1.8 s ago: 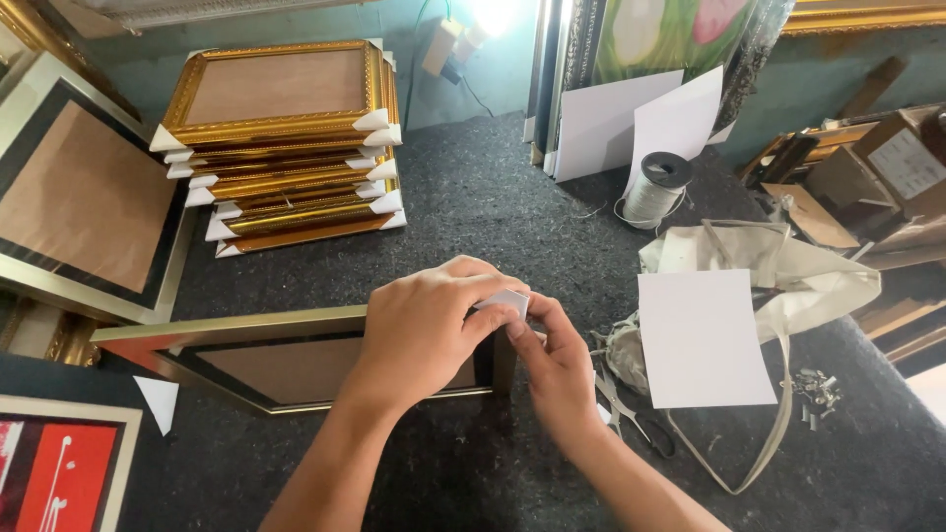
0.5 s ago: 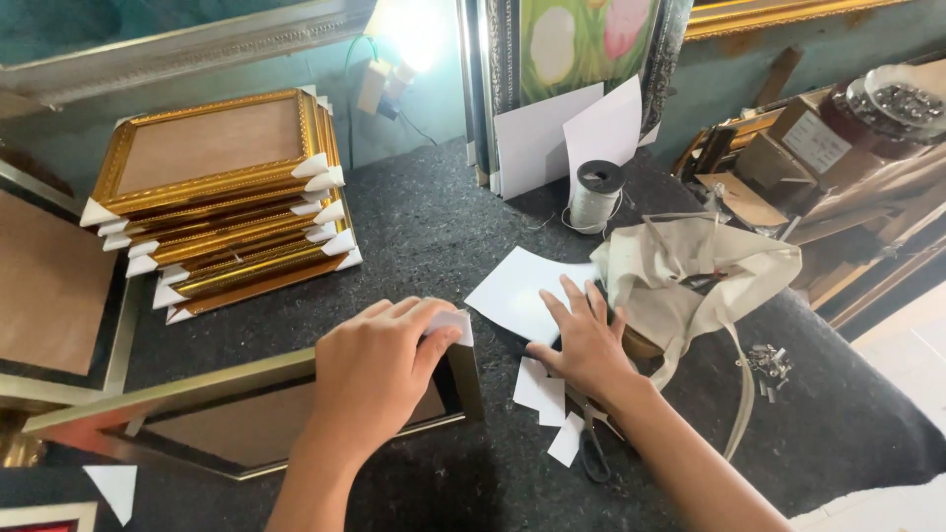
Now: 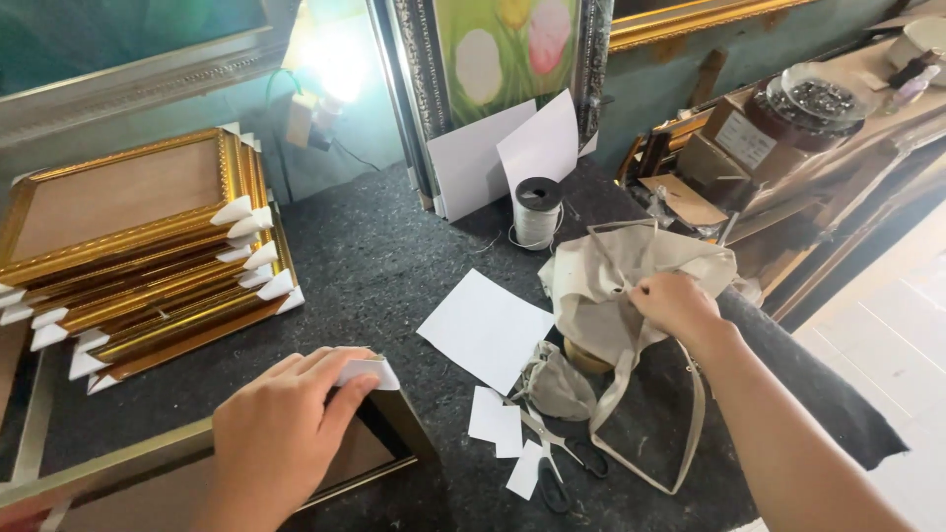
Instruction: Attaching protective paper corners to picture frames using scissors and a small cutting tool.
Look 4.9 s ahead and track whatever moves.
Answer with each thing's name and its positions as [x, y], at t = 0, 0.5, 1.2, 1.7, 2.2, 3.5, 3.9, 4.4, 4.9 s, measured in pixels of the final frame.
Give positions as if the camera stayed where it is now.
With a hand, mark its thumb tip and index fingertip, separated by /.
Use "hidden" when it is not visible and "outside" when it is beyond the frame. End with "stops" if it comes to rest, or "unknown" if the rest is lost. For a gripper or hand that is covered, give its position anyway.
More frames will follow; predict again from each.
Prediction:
champagne picture frame with black mat: [222, 480] [326, 442] [375, 435] [380, 441] [383, 443] [355, 450] [282, 473] [164, 523] [135, 531]
beige cloth tool bag: [636, 288] [653, 276] [648, 282] [661, 287] [658, 289] [654, 292] [642, 296] stops
metal stapler with orange ends: hidden hidden hidden hidden hidden hidden [673, 280] [661, 361] [504, 425]
small white paper strip: [370, 374] [371, 370] [362, 387] [357, 392] [361, 401] [380, 370] [376, 383] [364, 394] [361, 399]
black and orange handled pliers: hidden [647, 275] [638, 282] [654, 301] [670, 320] stops
left hand: [369, 374]/[372, 363] [368, 369]/[371, 359] [361, 389]/[370, 377] [357, 392]/[364, 378] [359, 403]/[374, 393] [383, 363]/[383, 365] [379, 381]/[382, 375] [366, 396]/[370, 385] [361, 401]/[360, 384]
right hand: [639, 290]/[659, 313] [634, 241]/[611, 239] [670, 308]/[676, 300] [657, 278]/[651, 276] [698, 269]/[691, 253] [681, 267]/[681, 280] [674, 281]/[664, 281] [699, 313]/[673, 318] [469, 369]/[449, 370]

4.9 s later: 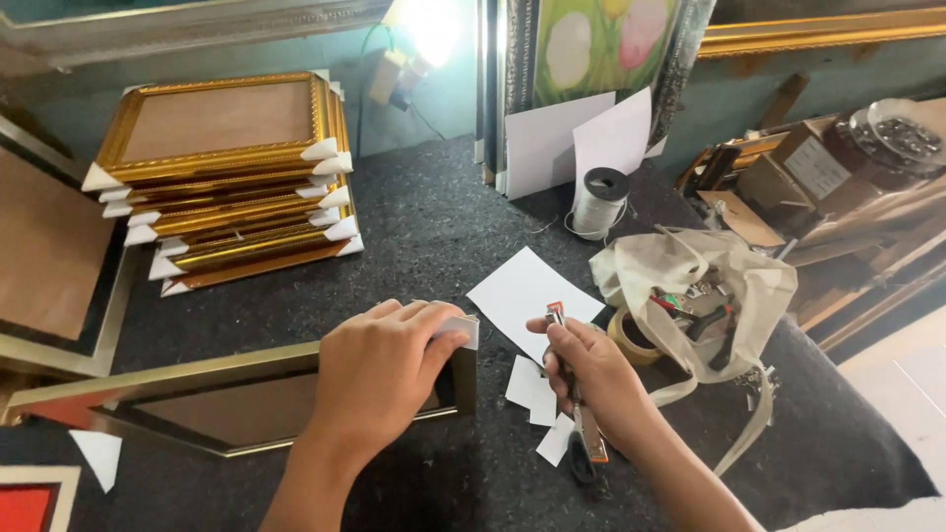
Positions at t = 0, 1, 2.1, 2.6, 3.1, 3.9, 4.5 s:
champagne picture frame with black mat: [263, 402] [258, 510] [254, 531] [250, 531] [250, 527] [253, 427] [248, 423]
metal stapler with orange ends: [576, 384] [523, 447] [541, 468] [540, 471] [516, 479] [555, 432] [528, 364]
small white paper strip: [460, 331] [492, 492] [487, 530] [486, 530] [485, 523] [461, 363] [453, 355]
left hand: [463, 331]/[458, 319] [492, 487]/[479, 463] [487, 520]/[472, 501] [484, 515]/[463, 510] [484, 511]/[464, 502] [459, 362]/[435, 375] [442, 352]/[429, 366]
right hand: [554, 326]/[527, 327] [495, 498]/[471, 435] [475, 506]/[476, 476] [475, 514]/[478, 478] [480, 497]/[477, 475] [537, 353]/[541, 384] [494, 326]/[476, 321]

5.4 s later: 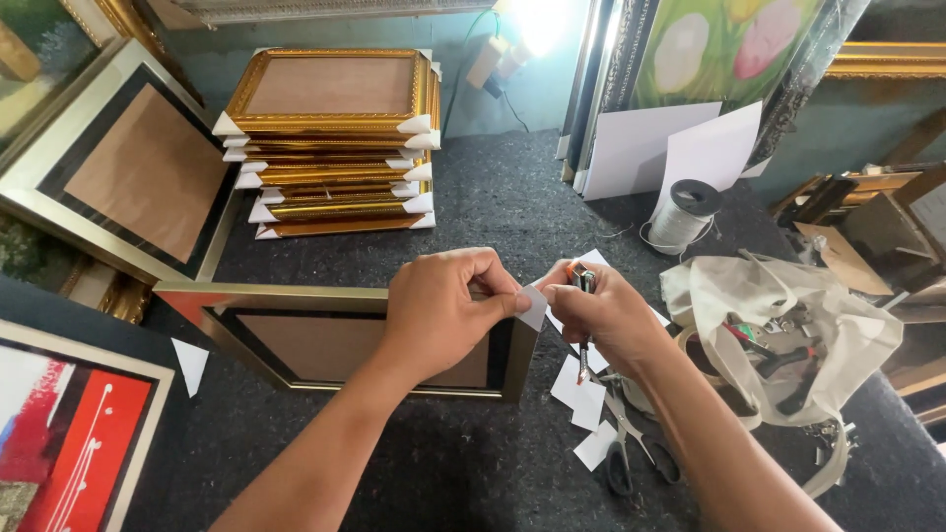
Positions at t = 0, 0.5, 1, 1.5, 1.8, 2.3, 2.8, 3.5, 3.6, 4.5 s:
champagne picture frame with black mat: [355, 340] [363, 345] [365, 336] [362, 339] [360, 346] [338, 366] [331, 437] [333, 461] [333, 465] [326, 468]
metal stapler with orange ends: [584, 325] [580, 330] [575, 298] [562, 312] [562, 311] [578, 401] [590, 432] [557, 472] [558, 478] [568, 465]
small white paper strip: [532, 306] [526, 298] [525, 292] [534, 292] [535, 298] [532, 355] [532, 463] [537, 503] [538, 508] [532, 511]
left hand: [515, 303]/[510, 307] [524, 297]/[514, 285] [520, 285]/[513, 272] [517, 288]/[508, 256] [529, 306]/[520, 277] [519, 359]/[517, 332] [525, 477]/[510, 455] [529, 520]/[514, 491] [530, 521]/[516, 496] [524, 518]/[526, 459]
right hand: [543, 297]/[538, 297] [535, 292]/[538, 298] [540, 278]/[540, 264] [526, 301]/[524, 278] [521, 309]/[525, 291] [549, 375]/[525, 344] [558, 372]/[569, 400] [536, 508]/[504, 464] [528, 510]/[505, 469] [533, 495]/[532, 475]

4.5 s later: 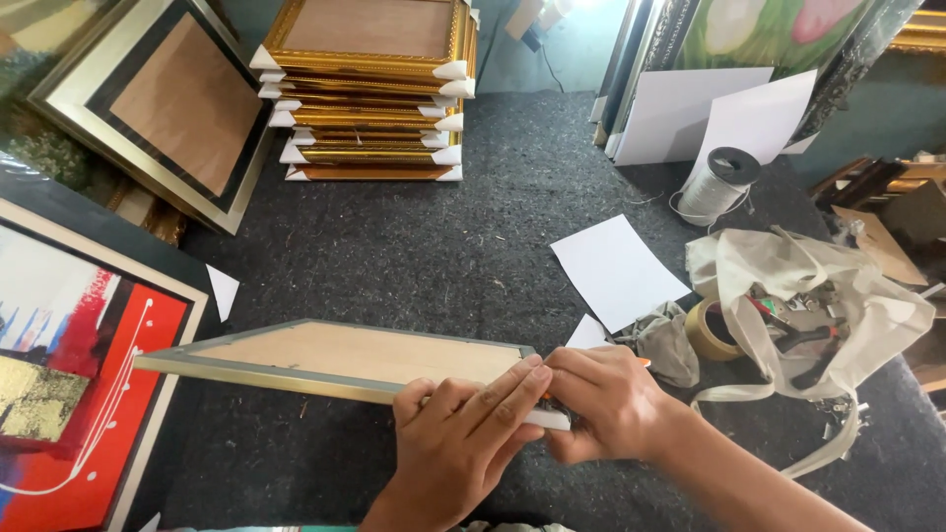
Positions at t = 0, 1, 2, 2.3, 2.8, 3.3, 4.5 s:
champagne picture frame with black mat: [358, 362] [368, 300] [504, 224] [519, 230] [428, 216] [422, 213] [410, 197]
metal stapler with orange ends: [584, 387] [599, 324] [683, 311] [697, 325] [656, 333] [646, 347] [669, 257]
small white paper strip: [548, 418] [545, 316] [699, 246] [724, 261] [547, 294] [530, 298] [515, 274]
small white paper strip: [600, 363] [600, 363] [600, 363] [600, 363] [600, 363] [600, 363] [623, 221]
left hand: [541, 424]/[546, 372] [502, 317]/[525, 293] [417, 197]/[368, 200] [434, 212]/[354, 227] [456, 189]/[371, 160] [542, 195]/[507, 117] [542, 188]/[516, 137]
right hand: [549, 411]/[548, 396] [555, 327]/[552, 307] [711, 251]/[701, 247] [730, 262]/[721, 259] [643, 292]/[633, 287] [618, 314]/[617, 308] [659, 204]/[656, 200]

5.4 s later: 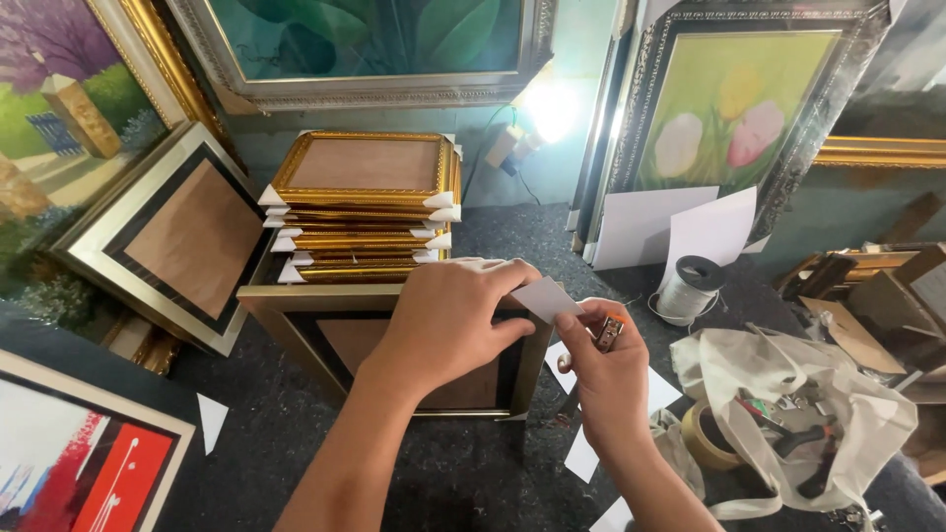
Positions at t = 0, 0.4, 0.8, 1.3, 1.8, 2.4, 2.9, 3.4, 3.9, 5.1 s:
champagne picture frame with black mat: [402, 352] [403, 350] [404, 346] [407, 341] [406, 344] [401, 355] [394, 385] [383, 496] outside outside
metal stapler with orange ends: [596, 359] [604, 359] [589, 396] [560, 369] [577, 364] [584, 367] [582, 453] [632, 527] outside outside
small white paper strip: [547, 301] [546, 300] [546, 293] [540, 286] [535, 292] [540, 304] [553, 342] [569, 497] outside outside
left hand: [535, 329]/[531, 282] [546, 314]/[528, 284] [548, 299]/[529, 272] [547, 296]/[524, 278] [544, 305]/[528, 280] [551, 309]/[548, 272] [558, 352]/[548, 340] [572, 520]/[557, 489] outside outside
right hand: [562, 315]/[573, 316] [570, 318]/[576, 306] [562, 368]/[565, 327] [539, 363]/[571, 293] [541, 342]/[559, 293] [552, 321]/[543, 308] [573, 401]/[575, 371] [609, 421]/[606, 473] outside/[571, 521] outside

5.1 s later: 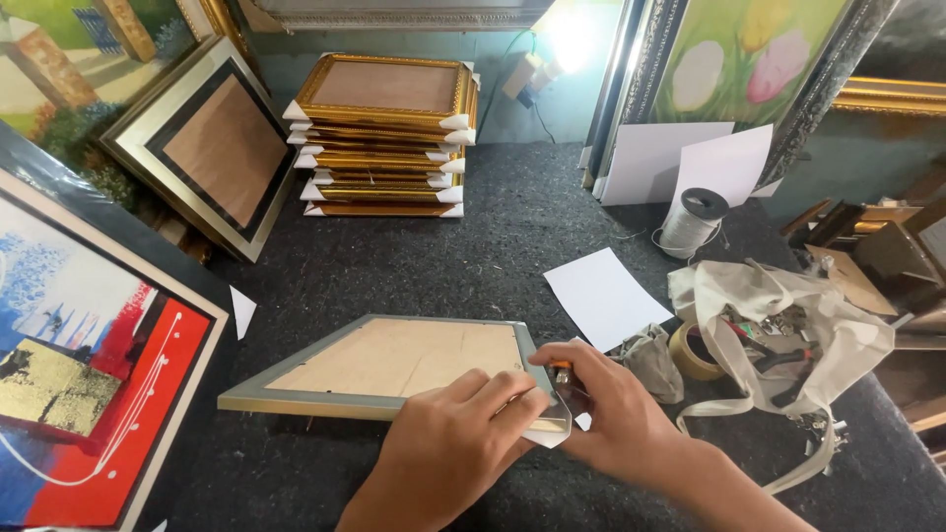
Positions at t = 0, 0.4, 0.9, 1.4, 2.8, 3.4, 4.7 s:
champagne picture frame with black mat: [402, 369] [399, 356] [393, 305] [393, 324] [412, 362] [456, 356] [457, 353]
metal stapler with orange ends: [565, 378] [621, 428] [600, 340] [600, 400] [611, 436] [573, 420] [627, 450]
small white paper strip: hidden hidden hidden hidden hidden [503, 232] [510, 253]
small white paper strip: [548, 432] [552, 402] [552, 310] [554, 344] [561, 416] [562, 443] [526, 351]
left hand: [531, 432]/[535, 402] [539, 411]/[534, 386] [559, 326]/[544, 290] [548, 354]/[557, 331] [538, 413]/[548, 396] [550, 441]/[540, 454] [504, 350]/[507, 351]
right hand: [555, 426]/[530, 365] [609, 358]/[605, 372] [555, 328]/[557, 307] [575, 347]/[557, 327] [582, 365]/[551, 346] [540, 393]/[542, 350] [623, 396]/[619, 379]

